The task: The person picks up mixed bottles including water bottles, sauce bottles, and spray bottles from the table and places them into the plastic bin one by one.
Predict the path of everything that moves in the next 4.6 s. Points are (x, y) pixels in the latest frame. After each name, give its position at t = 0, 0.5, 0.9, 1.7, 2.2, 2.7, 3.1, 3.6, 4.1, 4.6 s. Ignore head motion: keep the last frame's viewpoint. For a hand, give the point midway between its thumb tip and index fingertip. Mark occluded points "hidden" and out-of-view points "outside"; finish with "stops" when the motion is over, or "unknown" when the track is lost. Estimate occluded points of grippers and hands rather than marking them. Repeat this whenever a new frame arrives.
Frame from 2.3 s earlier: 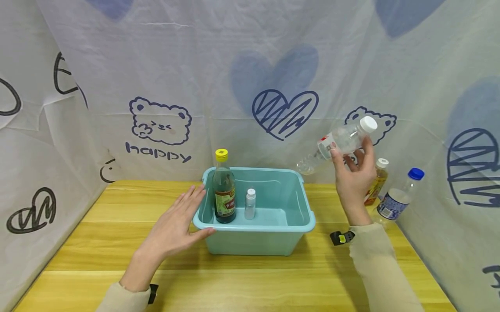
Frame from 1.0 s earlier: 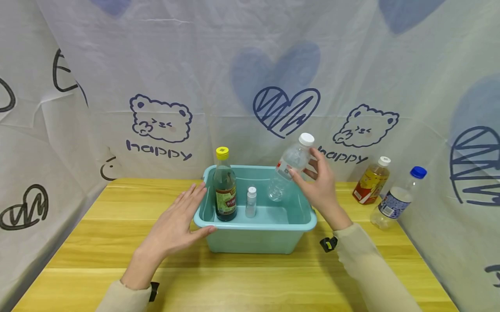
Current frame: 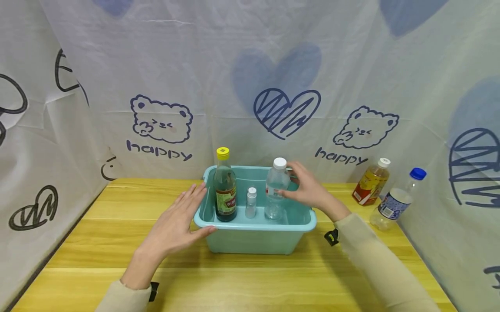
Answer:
right hand: (276, 178) (276, 179) (277, 178) (289, 170) (322, 163) (354, 171) (381, 177) (409, 184) (406, 185) (400, 186)

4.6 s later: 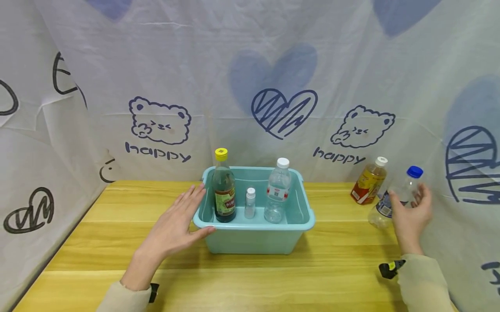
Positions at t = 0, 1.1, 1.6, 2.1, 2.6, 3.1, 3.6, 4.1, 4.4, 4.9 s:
Pepsi bottle with blue cap: (395, 198) (391, 198) (390, 192) (388, 185) (383, 180) (368, 175) (346, 175) (316, 179) (298, 184) (268, 189)
right hand: (398, 184) (396, 188) (395, 185) (397, 180) (394, 175) (381, 171) (360, 169) (328, 170) (308, 174) (273, 180)

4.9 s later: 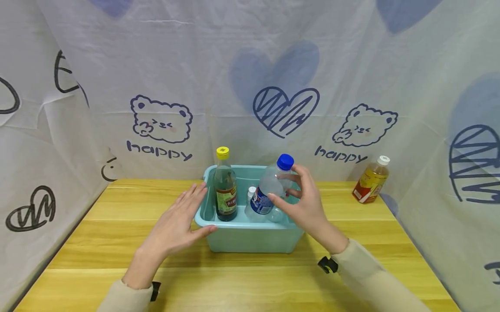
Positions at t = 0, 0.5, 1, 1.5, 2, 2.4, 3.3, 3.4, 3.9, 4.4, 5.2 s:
Pepsi bottle with blue cap: (270, 188) (250, 193) (236, 197) (233, 200) stops
right hand: (274, 179) (252, 184) (235, 189) (235, 191) (234, 189) (236, 187) (267, 180) (274, 178) (304, 171) (331, 169) (365, 166)

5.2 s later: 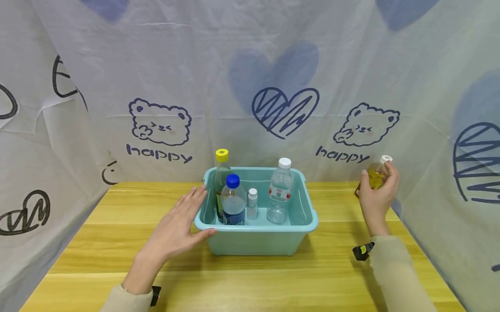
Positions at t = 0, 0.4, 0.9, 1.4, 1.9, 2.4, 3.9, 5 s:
tea bottle with yellow and red label: (374, 179) (374, 179) (373, 178) (373, 178) (374, 179) (374, 182) (374, 177) (358, 173)
right hand: (367, 166) (376, 166) (377, 165) (375, 168) (374, 170) (374, 172) (379, 166) (367, 158)

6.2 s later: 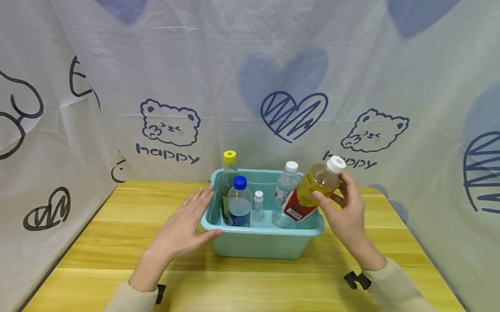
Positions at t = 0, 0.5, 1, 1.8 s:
tea bottle with yellow and red label: (312, 190) (291, 197) (279, 205) (269, 213)
right hand: (319, 179) (292, 186) (276, 194) (266, 209)

